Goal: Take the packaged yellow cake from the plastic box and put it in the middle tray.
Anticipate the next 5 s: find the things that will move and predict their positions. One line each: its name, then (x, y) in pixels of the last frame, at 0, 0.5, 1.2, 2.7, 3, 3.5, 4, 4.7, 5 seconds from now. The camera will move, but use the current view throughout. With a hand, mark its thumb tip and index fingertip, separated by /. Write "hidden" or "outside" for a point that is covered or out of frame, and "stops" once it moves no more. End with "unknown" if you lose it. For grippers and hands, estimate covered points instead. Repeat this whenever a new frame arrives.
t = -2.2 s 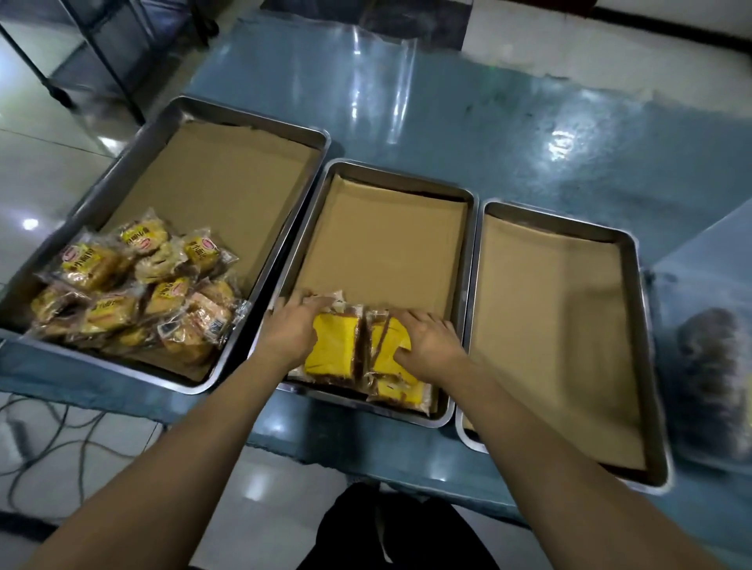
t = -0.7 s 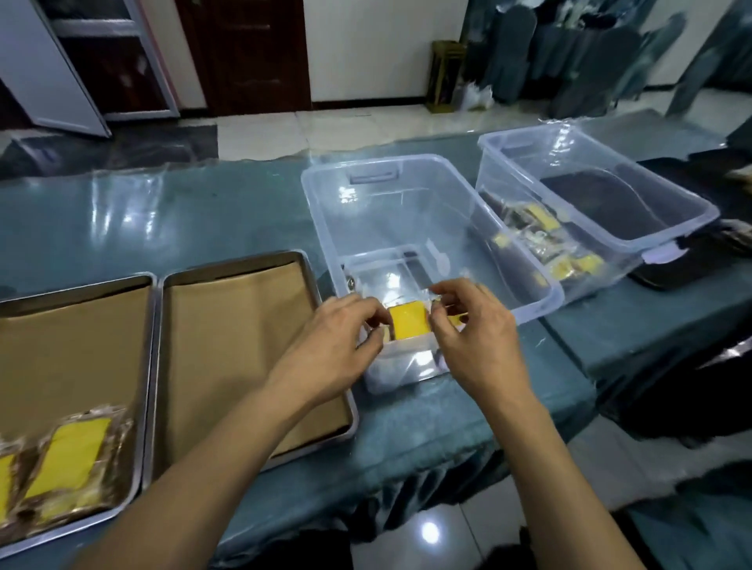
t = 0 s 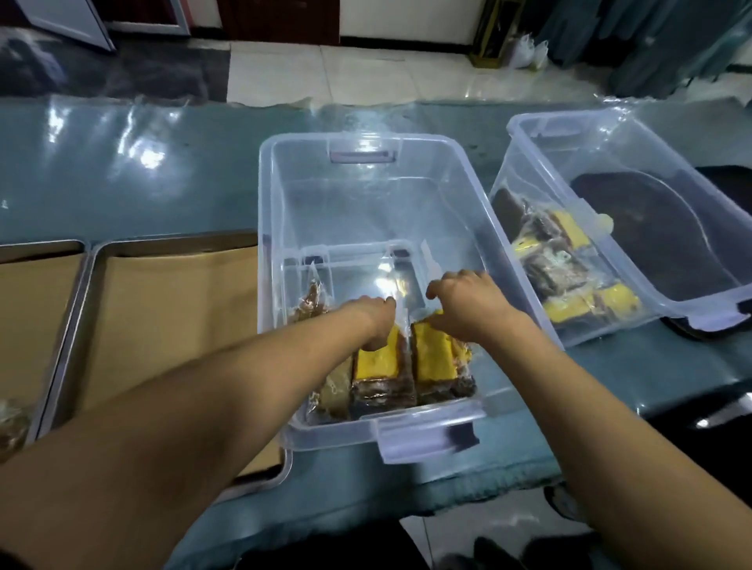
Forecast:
packaged yellow cake: (378, 358) (378, 358) (372, 303) outside outside outside outside outside outside
packaged yellow cake: (437, 350) (440, 362) (416, 252) outside outside outside outside outside outside
left hand: (378, 338)/(386, 305) (385, 365)/(379, 312) (372, 290)/(371, 275) outside outside outside outside outside (14, 512)/(56, 483)
right hand: (427, 312)/(430, 291) (441, 349)/(435, 310) (438, 252)/(421, 209) outside outside outside outside outside (107, 500)/(128, 452)

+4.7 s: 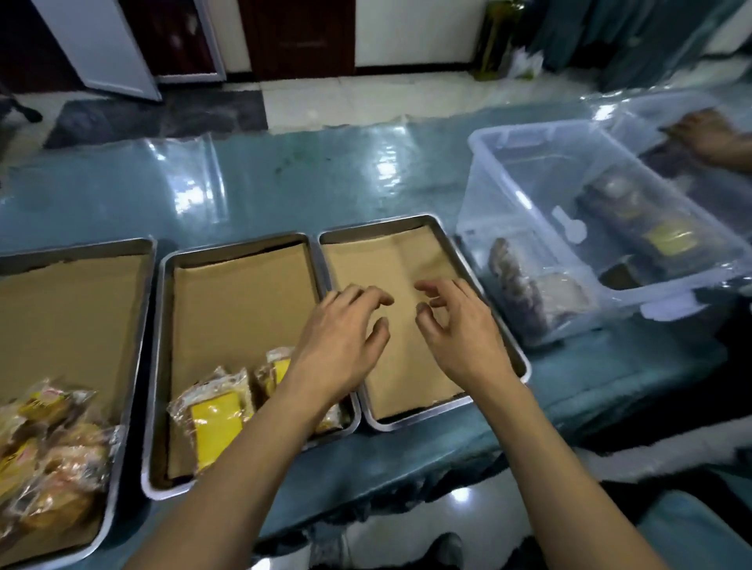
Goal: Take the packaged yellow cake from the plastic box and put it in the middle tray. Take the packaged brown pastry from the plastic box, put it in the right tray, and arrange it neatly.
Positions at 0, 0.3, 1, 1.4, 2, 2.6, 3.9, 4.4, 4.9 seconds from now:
packaged brown pastry: (586, 292) (586, 292) (586, 292) (586, 292) (591, 289) (562, 301) (413, 296) (413, 356) (410, 348)
packaged brown pastry: hidden hidden hidden hidden hidden hidden (401, 337) (406, 400) (406, 399)
packaged brown pastry: (574, 292) (574, 292) (574, 292) (574, 292) (588, 269) (592, 215) (468, 270) (464, 347) (465, 347)
left hand: (394, 315)/(399, 298) (567, 305)/(570, 296) (638, 246)/(630, 244) (610, 242)/(604, 240) (579, 259)/(577, 254) (554, 278)/(545, 268) (402, 320)/(402, 299) (407, 358)/(397, 322) (444, 285)/(440, 274)
right hand: (429, 306)/(425, 284) (608, 297)/(597, 280) (667, 222)/(657, 218) (569, 276)/(559, 258) (596, 258)/(591, 253) (598, 215)/(595, 204) (476, 277)/(468, 257) (464, 334)/(448, 312) (475, 267)/(460, 246)

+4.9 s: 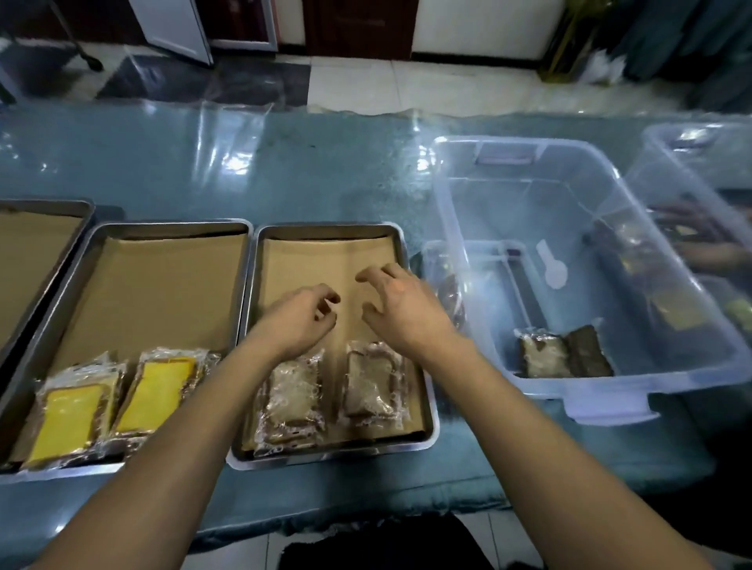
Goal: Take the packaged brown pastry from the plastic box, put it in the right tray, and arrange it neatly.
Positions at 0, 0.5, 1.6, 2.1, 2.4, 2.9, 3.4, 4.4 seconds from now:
packaged brown pastry: (450, 294) (450, 294) (474, 332) (504, 282) (543, 227) (460, 170) (296, 306) hidden
packaged brown pastry: (545, 355) (545, 355) (545, 355) (545, 355) (532, 342) (549, 171) (344, 248) (293, 371)
packaged brown pastry: (587, 351) (587, 351) (600, 323) (562, 354) (557, 340) (570, 169) (367, 255) (364, 375)
left hand: (336, 316)/(340, 302) (521, 264)/(527, 258) (484, 301)/(476, 281) (501, 260)/(503, 245) (534, 220)/(538, 191) (441, 157)/(436, 122) (281, 299)/(278, 273) (296, 387)/(302, 365)
right hand: (366, 304)/(359, 275) (546, 253)/(542, 239) (584, 300)/(568, 285) (545, 350)/(531, 332) (535, 333)/(522, 303) (555, 155)/(564, 131) (358, 238)/(367, 207) (369, 374)/(359, 350)

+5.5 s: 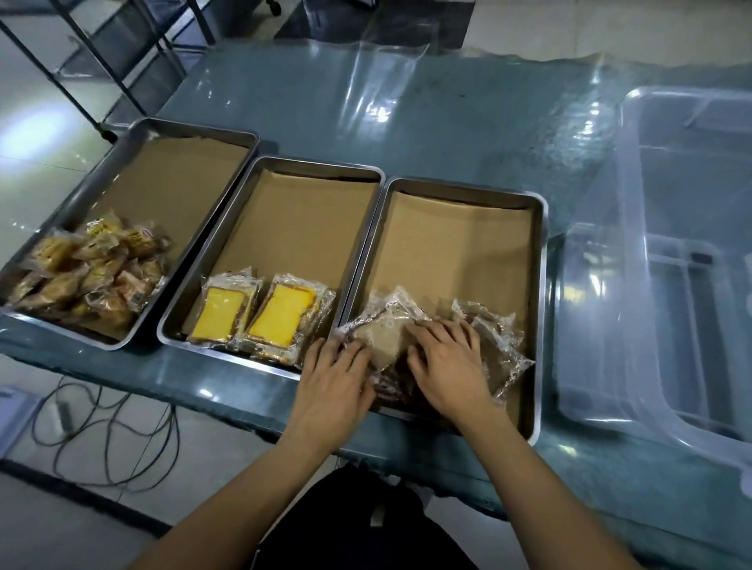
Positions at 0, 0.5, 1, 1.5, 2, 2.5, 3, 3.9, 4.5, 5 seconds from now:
packaged brown pastry: hidden hidden hidden hidden hidden (393, 321) (393, 321) (391, 301) (399, 290) (403, 247)
packaged brown pastry: (383, 333) (380, 311) (407, 264) (456, 260) (471, 252) (494, 218) stops
left hand: (368, 375)/(368, 352) (356, 338)/(360, 317) (387, 292)/(393, 271) (427, 292)/(436, 266) (449, 288)/(451, 268) (469, 258)/(471, 235) (457, 256)/(470, 230) (364, 330)/(372, 317) (364, 321)/(370, 299) (387, 291)/(385, 261)
right hand: (412, 348)/(409, 327) (407, 341)/(407, 323) (430, 296)/(435, 286) (472, 284)/(476, 286) (480, 273)/(486, 278) (496, 244)/(513, 236) (494, 245)/(508, 235) (423, 312)/(426, 303) (415, 320)/(421, 307) (432, 269)/(424, 253)

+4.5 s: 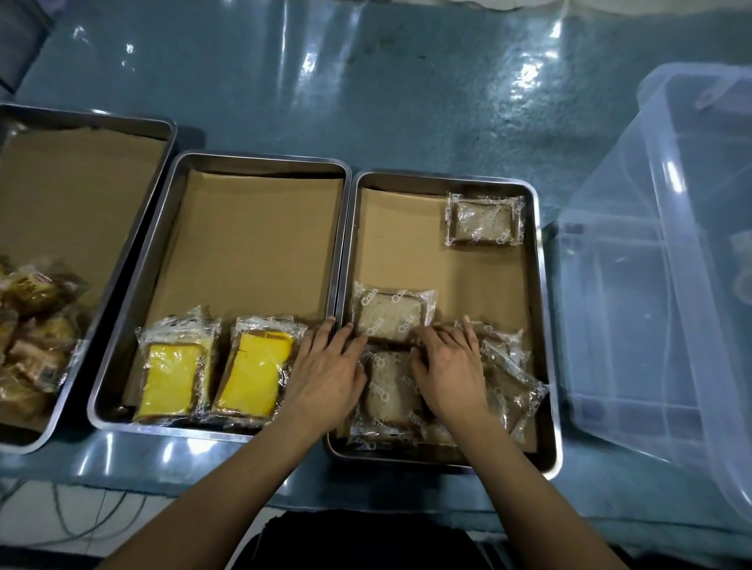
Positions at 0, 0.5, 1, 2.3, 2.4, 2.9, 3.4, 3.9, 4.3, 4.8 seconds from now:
packaged brown pastry: (389, 390) (389, 390) (389, 390) (389, 390) (389, 390) (389, 390) (382, 345) (384, 325) (429, 282) (470, 275)
packaged brown pastry: (391, 316) (390, 267) (396, 258) (395, 211) stops
left hand: (359, 364)/(360, 332) (381, 325)/(370, 284) (381, 314)/(381, 276) (393, 265)/(399, 229) (391, 266)/(398, 234) (382, 429)/(394, 409) (356, 387)/(362, 352) (368, 377)/(363, 335) (411, 315)/(408, 285) (447, 314)/(442, 288)
right hand: (415, 352)/(418, 333) (429, 292)/(417, 274) (410, 303)/(411, 279) (457, 261)/(468, 228) (457, 263)/(465, 232) (428, 335)/(415, 314) (414, 365)/(418, 348) (411, 351)/(414, 325) (454, 299)/(457, 287) (479, 299)/(481, 288)

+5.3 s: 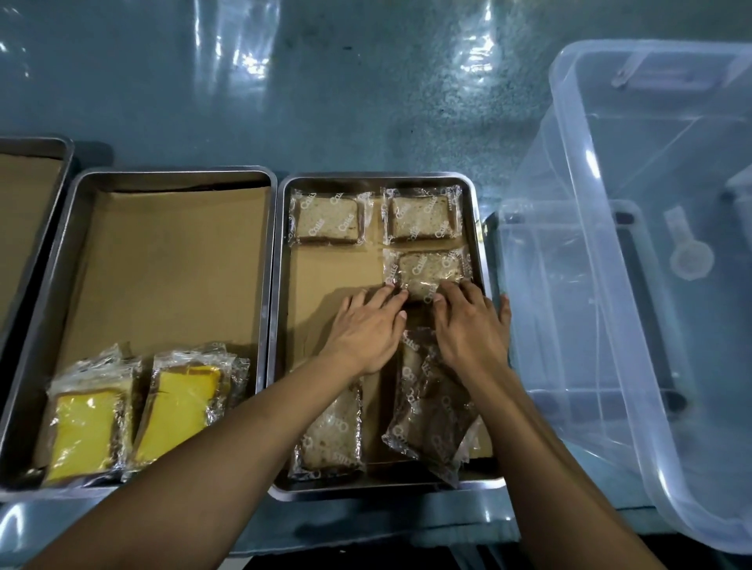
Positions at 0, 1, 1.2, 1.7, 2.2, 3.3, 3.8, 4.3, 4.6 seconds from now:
packaged brown pastry: (330, 435) (336, 387) (334, 370) (342, 322) (335, 307) (332, 284) stops
packaged brown pastry: (432, 423) (432, 423) (432, 423) (432, 423) (432, 423) (390, 451) (439, 449) (435, 469) (419, 467)
left hand: (402, 313)/(404, 288) (314, 448)/(308, 417) (311, 418)/(303, 378) (319, 366)/(312, 326) (315, 381)/(317, 332) (366, 404)/(386, 360) (397, 459)/(424, 411) (401, 505)/(408, 448) (387, 495)/(389, 441)
right hand: (442, 295)/(443, 283) (363, 382)/(362, 362) (362, 384)/(375, 354) (340, 362)/(355, 326) (344, 360)/(348, 320) (416, 378)/(417, 342) (471, 445)/(474, 408) (468, 433)/(475, 396) (447, 435)/(445, 395)

